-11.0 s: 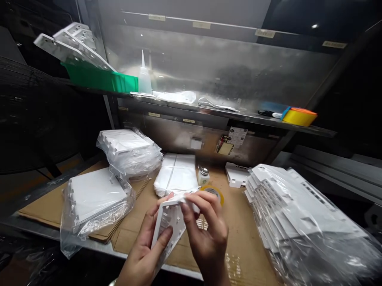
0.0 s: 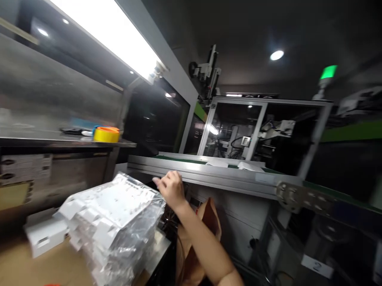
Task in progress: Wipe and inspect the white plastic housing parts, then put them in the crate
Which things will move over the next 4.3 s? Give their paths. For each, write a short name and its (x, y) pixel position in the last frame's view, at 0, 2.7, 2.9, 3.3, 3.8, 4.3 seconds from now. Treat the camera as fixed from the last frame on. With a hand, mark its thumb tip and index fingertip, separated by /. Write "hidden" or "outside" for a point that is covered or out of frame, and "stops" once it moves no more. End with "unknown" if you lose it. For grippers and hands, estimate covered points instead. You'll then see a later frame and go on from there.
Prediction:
right hand: (154, 180)/(159, 182) (128, 277)/(118, 270) outside outside outside outside

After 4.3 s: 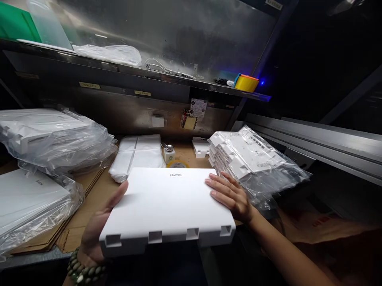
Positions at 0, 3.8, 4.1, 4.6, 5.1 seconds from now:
white plastic housing panel: (169, 205) hidden (110, 192) (117, 194) (122, 197)
small white wiping cloth: hidden (167, 151) (119, 210) (121, 226) (208, 196)
right hand: (221, 199)/(211, 194) (159, 152)/(163, 150) (114, 218)/(110, 207) (121, 222)/(120, 213) (208, 194)/(212, 190)

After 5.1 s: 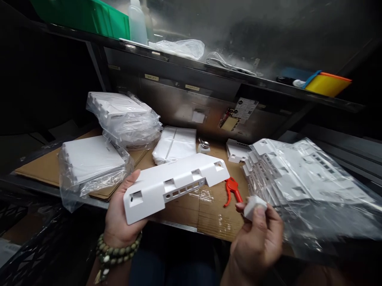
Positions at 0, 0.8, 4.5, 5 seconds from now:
small white wiping cloth: (254, 207) (186, 201) hidden (338, 214)
right hand: (257, 206)/(259, 202) (185, 202)/(187, 197) unknown

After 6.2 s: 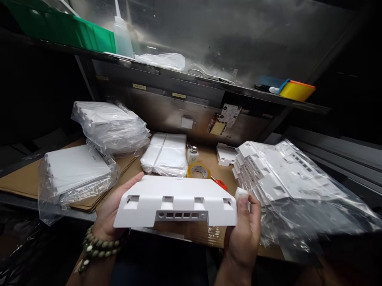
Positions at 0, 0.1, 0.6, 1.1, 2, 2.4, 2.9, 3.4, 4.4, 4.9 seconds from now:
white plastic housing panel: (176, 201) (178, 201) (173, 195) (169, 199) (165, 195) (178, 183) (161, 187) (154, 184) (147, 212) (155, 200)
small white wiping cloth: (241, 195) (241, 195) (242, 200) (237, 198) (210, 191) (207, 201) (152, 225) (186, 203) (213, 180) (209, 177)
left hand: (146, 175)/(170, 181) (147, 176)/(172, 180) (155, 197)/(152, 191) (160, 207)/(163, 203) (158, 201)/(166, 197) (108, 177)/(143, 159) (146, 172)/(143, 161) (129, 176)/(143, 169) (115, 206)/(126, 194) (145, 193)/(137, 171)
right hand: (244, 196)/(241, 192) (243, 198)/(240, 193) (240, 202)/(241, 197) (232, 199)/(235, 194) (205, 191)/(207, 184) (204, 203)/(204, 197) (148, 226)/(147, 217) (182, 203)/(181, 199) (213, 180)/(210, 174) (207, 178)/(208, 173)

